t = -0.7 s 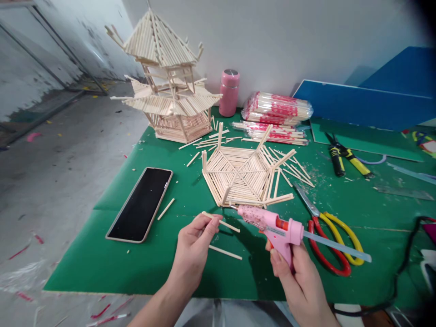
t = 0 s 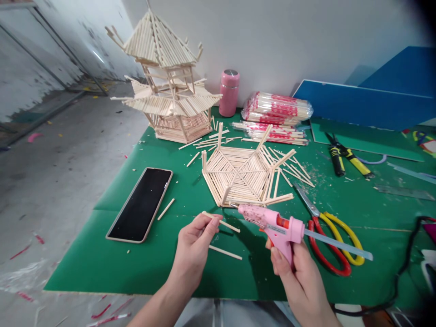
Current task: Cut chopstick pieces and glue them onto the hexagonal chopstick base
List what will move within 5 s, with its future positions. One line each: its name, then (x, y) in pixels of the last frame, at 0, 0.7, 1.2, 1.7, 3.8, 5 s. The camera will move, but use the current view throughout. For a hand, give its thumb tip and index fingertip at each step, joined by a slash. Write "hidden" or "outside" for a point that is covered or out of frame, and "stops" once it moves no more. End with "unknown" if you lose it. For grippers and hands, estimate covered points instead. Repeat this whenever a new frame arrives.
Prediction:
pink hot glue gun: (277, 227) (320, 248) (319, 243) (318, 242) (351, 198) (351, 198)
short cut chopstick piece: (221, 222) (222, 221) (222, 222) (222, 222) (247, 216) (238, 211)
left hand: (218, 219)/(221, 229) (218, 219)/(222, 224) (218, 220)/(223, 223) (219, 220)/(222, 220) (247, 213)/(248, 216) (238, 208)/(243, 212)
right hand: (276, 253)/(270, 237) (314, 267)/(306, 254) (315, 263)/(307, 255) (313, 264)/(308, 258) (339, 208)/(344, 196) (267, 212)/(260, 201)

